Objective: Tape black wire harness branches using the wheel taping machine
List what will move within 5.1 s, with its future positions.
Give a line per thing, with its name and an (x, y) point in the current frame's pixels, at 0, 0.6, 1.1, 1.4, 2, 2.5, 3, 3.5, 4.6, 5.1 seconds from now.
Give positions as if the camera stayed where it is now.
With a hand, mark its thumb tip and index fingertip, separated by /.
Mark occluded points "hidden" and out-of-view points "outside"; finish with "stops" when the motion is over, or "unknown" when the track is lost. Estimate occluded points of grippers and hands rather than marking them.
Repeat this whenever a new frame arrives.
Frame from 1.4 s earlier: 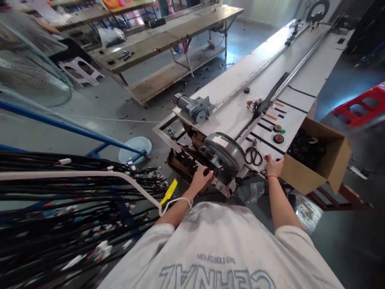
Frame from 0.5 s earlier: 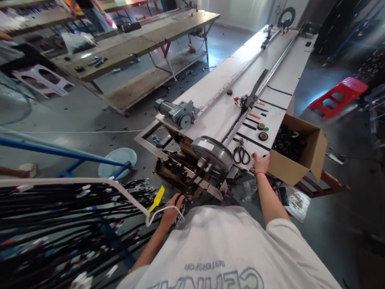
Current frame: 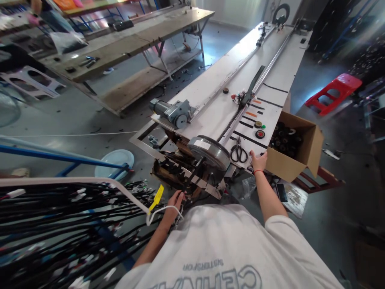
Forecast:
black scissors: (238, 150) (238, 150) (238, 148) (238, 147) (203, 169) (240, 159) (238, 151) stops
black wire harness: (188, 184) (194, 176) (199, 166) (205, 165) (190, 158) (198, 166) (201, 164) (203, 162) (199, 174) (195, 164)
left hand: (184, 192)/(185, 193) (190, 174)/(195, 175) (204, 160)/(204, 167) (206, 164)/(201, 164) (193, 155)/(185, 148) (198, 162)/(203, 163) unknown
right hand: (251, 151)/(265, 151) (230, 137)/(233, 137) (206, 134)/(207, 143) (233, 154)/(235, 153) (197, 163)/(197, 182) (235, 160)/(238, 167) (252, 131)/(259, 129) (253, 130)/(260, 128) (253, 132)/(259, 129) (202, 174)/(199, 167)

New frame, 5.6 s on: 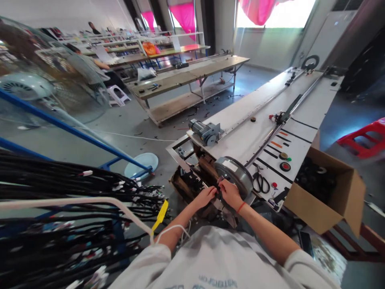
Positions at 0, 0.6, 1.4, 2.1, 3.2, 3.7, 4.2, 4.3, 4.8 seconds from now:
black wire harness: (217, 187) (216, 197) (210, 201) (215, 197) (213, 193) (216, 190) (212, 196) (214, 194) (216, 193)
left hand: (217, 188)/(216, 194) (216, 210)/(211, 213) (212, 204)/(211, 209) (207, 213)/(204, 215) (214, 197)/(215, 199) (216, 198)/(216, 198) (209, 205)/(209, 210) stops
right hand: (222, 186)/(218, 186) (255, 181)/(260, 177) (274, 182)/(287, 188) (275, 182)/(287, 188) unknown

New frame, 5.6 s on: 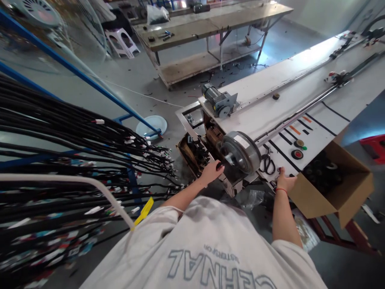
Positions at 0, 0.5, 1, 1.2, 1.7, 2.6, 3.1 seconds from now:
black wire harness: (223, 165) (221, 165) (215, 165) (213, 164) (214, 172) (220, 167) (217, 169)
left hand: (223, 168)/(222, 168) (218, 168)/(217, 170) (200, 174)/(200, 171) (196, 170)/(197, 167) (201, 184)/(199, 190) (221, 167)/(218, 173) (216, 169)/(213, 179)

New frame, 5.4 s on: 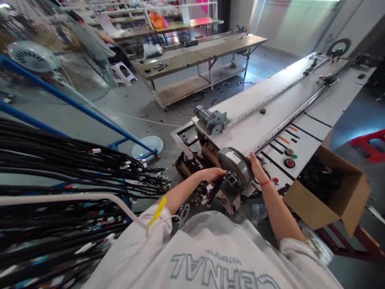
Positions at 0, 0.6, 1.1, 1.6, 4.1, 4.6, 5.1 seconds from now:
black scissors: hidden (257, 203) (255, 199) (257, 180) stops
black wire harness: (225, 175) (247, 148) (256, 139) (248, 142) (210, 175) (192, 193) hidden
left hand: (226, 173)/(223, 178) (218, 166)/(218, 163) (215, 167)/(217, 162) (210, 169)/(214, 167) (205, 179)/(201, 185) (183, 196)/(188, 206) unknown
right hand: (249, 157)/(241, 165) (249, 201)/(245, 198) (253, 192)/(248, 205) (229, 184)/(230, 191) unknown

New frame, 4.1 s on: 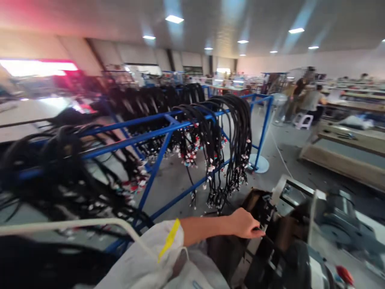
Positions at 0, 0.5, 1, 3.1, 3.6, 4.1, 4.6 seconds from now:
black wire harness: (268, 239) (246, 218) (144, 129) hidden hidden hidden hidden
black wire harness: hidden hidden hidden (181, 169) (166, 180) (195, 191) (235, 237)
left hand: (262, 233)/(252, 229) (242, 209)/(234, 218) (117, 120)/(138, 122) (173, 164)/(177, 172) (142, 129)/(150, 136) (199, 167)/(204, 175) (231, 239)/(224, 247)

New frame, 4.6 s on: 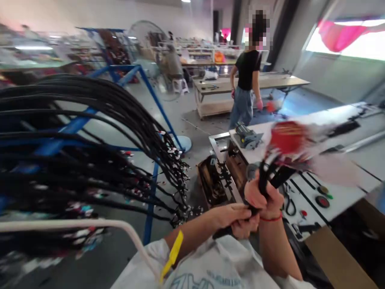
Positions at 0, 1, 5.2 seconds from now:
black wire harness: (254, 209) (243, 187) (226, 192)
left hand: (253, 213)/(247, 222) (241, 187)/(238, 192) (222, 197)/(218, 199)
right hand: (262, 182)/(252, 180) (258, 173)/(253, 173) (302, 211)/(322, 223)

